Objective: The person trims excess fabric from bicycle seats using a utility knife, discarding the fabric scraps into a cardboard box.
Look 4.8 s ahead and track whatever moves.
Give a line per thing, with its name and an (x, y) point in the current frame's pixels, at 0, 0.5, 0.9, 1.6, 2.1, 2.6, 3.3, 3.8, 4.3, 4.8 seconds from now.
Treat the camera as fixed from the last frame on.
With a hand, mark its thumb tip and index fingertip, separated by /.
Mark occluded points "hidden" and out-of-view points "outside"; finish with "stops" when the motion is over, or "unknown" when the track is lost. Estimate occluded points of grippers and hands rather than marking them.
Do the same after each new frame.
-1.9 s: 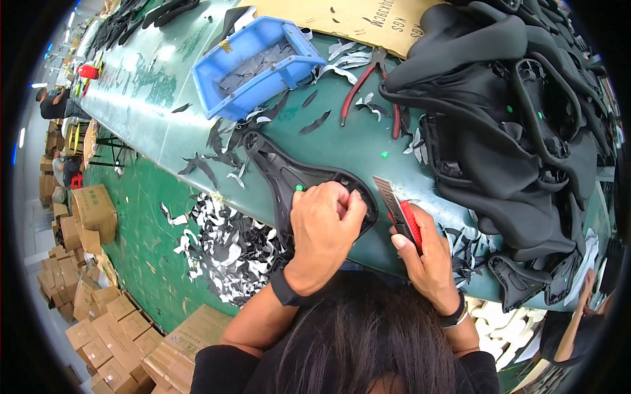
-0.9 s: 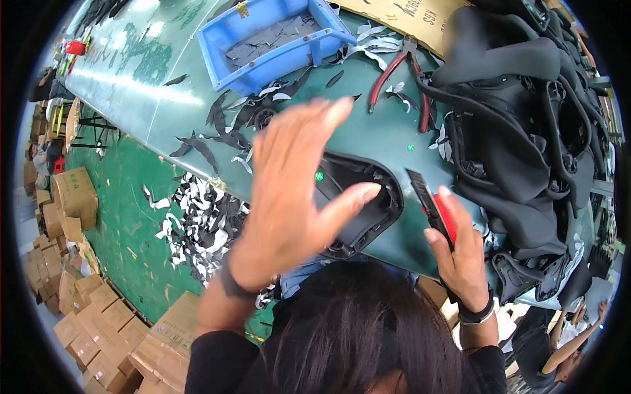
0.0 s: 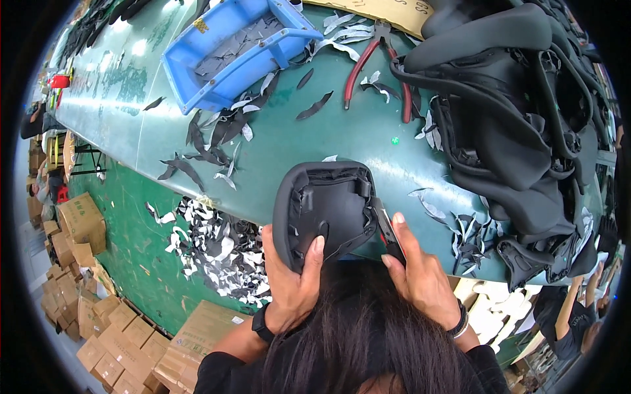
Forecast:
red utility knife: (389, 234) (394, 182) (420, 160) (437, 175) (423, 175) (504, 185) (476, 194) (454, 204) (432, 237) (412, 229)
black bicycle seat: (323, 215) (340, 215) (322, 194) (362, 202) (374, 199) hidden hidden hidden hidden hidden
black bicycle seat: hidden hidden outside outside outside outside (407, 2) (370, 175) (383, 173) (379, 172)
left hand: (321, 240)/(295, 223) (334, 249)/(302, 232) (313, 215)/(315, 192) (382, 164)/(367, 172) (330, 167)/(313, 160) unknown
right hand: (387, 261)/(401, 213) (379, 203)/(413, 144) (383, 194)/(397, 143) (435, 204)/(432, 143) (406, 209)/(425, 169) (463, 194)/(498, 176) (435, 214)/(463, 182) (435, 233)/(456, 196) (426, 256)/(435, 216) (414, 251)/(406, 209)

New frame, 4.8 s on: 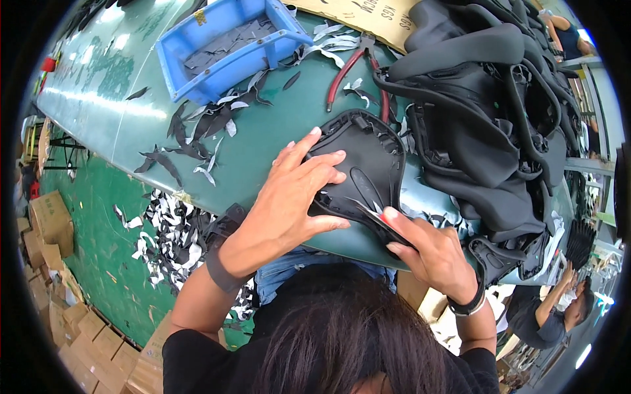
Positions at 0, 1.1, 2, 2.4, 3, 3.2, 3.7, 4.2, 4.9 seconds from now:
red utility knife: (389, 226) (426, 209) (387, 210) (403, 222) (405, 235) (414, 235) (389, 235) (381, 228) (368, 217)
black bicycle seat: (358, 172) (354, 171) (298, 180) (304, 185) (302, 188) (303, 186) (307, 181) (325, 194) (294, 199)
left hand: (339, 224)/(337, 181) (399, 293)/(395, 289) (359, 201)/(344, 200) (354, 201)/(345, 203) (346, 212)/(337, 216) (346, 211)/(337, 214) (342, 207)/(332, 204) (311, 195)/(305, 152) (294, 218)/(269, 195)
right hand: (392, 248)/(385, 206) (384, 243)/(443, 192) (378, 229)/(385, 202) (395, 236)/(401, 200) (403, 257)/(402, 223) (405, 257)/(402, 223) (402, 245)/(393, 212) unknown

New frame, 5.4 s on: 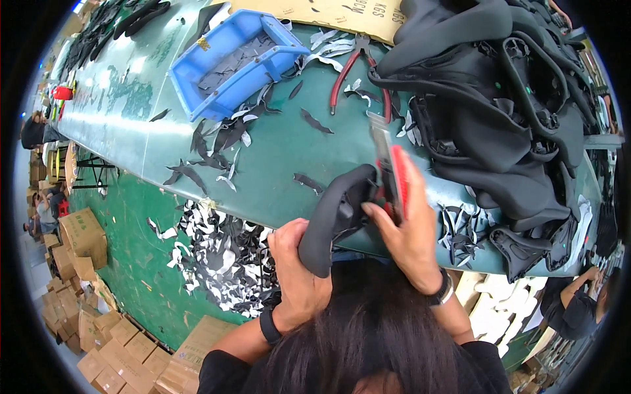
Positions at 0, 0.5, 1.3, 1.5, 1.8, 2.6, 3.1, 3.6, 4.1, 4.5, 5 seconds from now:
red utility knife: (391, 177) (390, 132) (417, 174) (410, 181) (422, 198) (500, 193) (469, 196) (448, 211) (401, 219) (427, 256) (386, 233)
black bicycle seat: (337, 212) (355, 206) (377, 206) (379, 208) (370, 203) (370, 203) hidden hidden hidden hidden hidden
black bicycle seat: (454, 28) (454, 28) (454, 28) (454, 28) (454, 28) (454, 28) (365, 31) (354, 184) (346, 188) stops
left hand: (324, 243)/(300, 222) (372, 255)/(375, 276) (371, 173)/(366, 179) (363, 168)/(359, 177) (291, 148)/(307, 160) outside (369, 90)/(354, 60) (370, 272)/(371, 238) (334, 242)/(339, 199) (335, 240)/(337, 197) (344, 243)/(332, 189)
right hand: (375, 208)/(407, 155) (381, 169)/(387, 136) (433, 204)/(416, 156) (427, 212)/(406, 168) (420, 233)/(417, 190) (429, 214)/(451, 172) (438, 207)/(449, 185) (428, 234)/(442, 202) (406, 237)/(401, 200) (432, 277)/(418, 243) (408, 246)/(366, 231)

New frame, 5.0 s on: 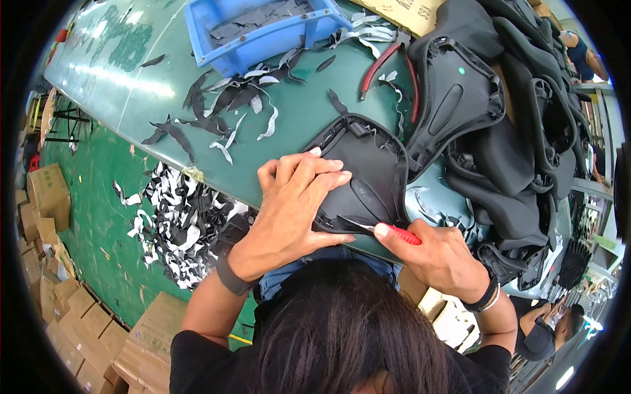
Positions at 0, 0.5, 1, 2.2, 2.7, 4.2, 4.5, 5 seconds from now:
red utility knife: (392, 232) (450, 223) (417, 212) (381, 169) (361, 215) (446, 220) (454, 230) (422, 231)
black bicycle seat: (360, 177) (355, 176) (321, 174) (327, 197) (299, 162) hidden hidden hidden
black bicycle seat: (454, 97) (454, 97) (454, 97) (454, 97) (454, 97) (404, 163) (393, 179) (400, 177)
left hand: (344, 237)/(345, 177) (316, 219)/(274, 178) (299, 194)/(272, 162) (317, 226)/(281, 199) (300, 192)/(276, 167) (388, 156)/(356, 123) (359, 228)/(373, 184) (374, 225)/(383, 189)
right hand: (410, 248)/(375, 228) (411, 259)/(413, 222) (403, 233)/(420, 196) (371, 197)/(401, 139) (349, 277)/(353, 219) (417, 237)/(431, 204) (438, 244)/(460, 215) (420, 262)/(436, 225)

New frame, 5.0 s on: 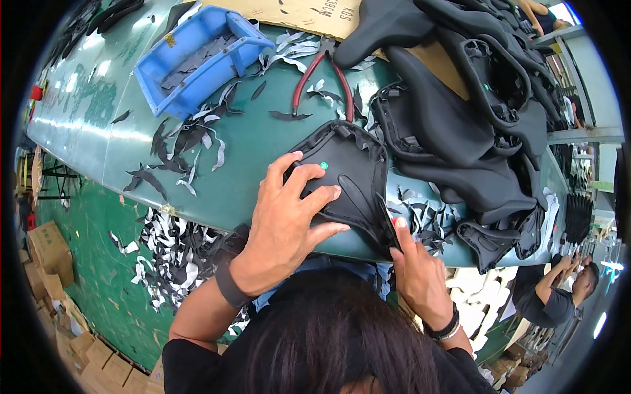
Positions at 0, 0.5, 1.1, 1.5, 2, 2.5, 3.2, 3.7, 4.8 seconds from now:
red utility knife: (390, 227) (397, 241) (414, 248) (387, 232) (386, 223) (375, 250) (378, 193) (371, 128) (395, 206)
black bicycle seat: (345, 179) (344, 184) (341, 181) (336, 175) (312, 204) (317, 220) (325, 216) (318, 197) (332, 186)
left hand: (335, 230)/(334, 194) (326, 232)/(329, 198) (321, 228)/(318, 191) (304, 189)/(280, 156) (302, 232)/(285, 204) (312, 246)/(287, 234) (313, 248)/(291, 235) (362, 236)/(343, 256) (301, 108)/(309, 131)
right hand: (396, 257)/(402, 219) (396, 262)/(399, 226) (429, 270)/(422, 237) (380, 253)/(380, 225) (385, 242)/(393, 206) (373, 279)/(387, 236) (363, 222)/(383, 180) (362, 161)/(362, 134) (389, 241)/(396, 201)

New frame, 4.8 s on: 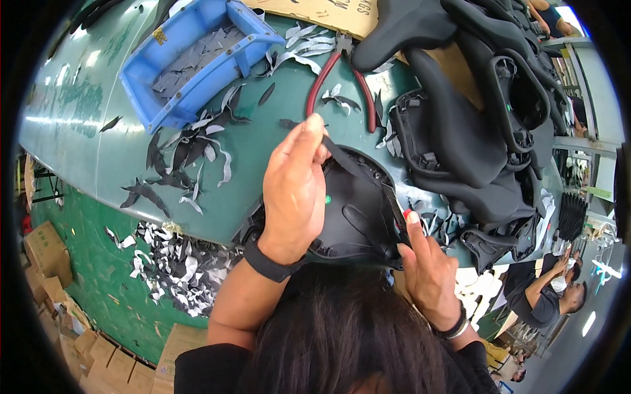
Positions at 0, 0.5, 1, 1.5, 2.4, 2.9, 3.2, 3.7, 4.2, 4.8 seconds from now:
red utility knife: (406, 219) (412, 204) (456, 207) (435, 210) (401, 219) (420, 249) (389, 237) (451, 240) (422, 203) (378, 219)
black bicycle seat: (350, 209) (347, 209) outside outside hidden hidden hidden hidden hidden hidden
black bicycle seat: (404, 25) (404, 25) (404, 25) (408, 15) (358, 195) (360, 193) (360, 187) (362, 193) (335, 227) (299, 187)
left hand: (316, 121)/(326, 147) (279, 165)/(269, 161) outside (398, 49)/(365, 37) (347, 239)/(348, 197) (339, 239)/(339, 193) (337, 239)/(340, 194) (336, 228)/(318, 193) (331, 207)/(353, 168) (354, 205)/(345, 204)
right hand: (399, 251)/(408, 215) (396, 223)/(413, 196) (429, 212)/(456, 193) (414, 220)/(430, 200) (403, 246)/(412, 207) (417, 267)/(422, 236) (402, 257)/(378, 233) (434, 256)/(449, 225) (405, 225)/(412, 197) (375, 242)/(377, 211)

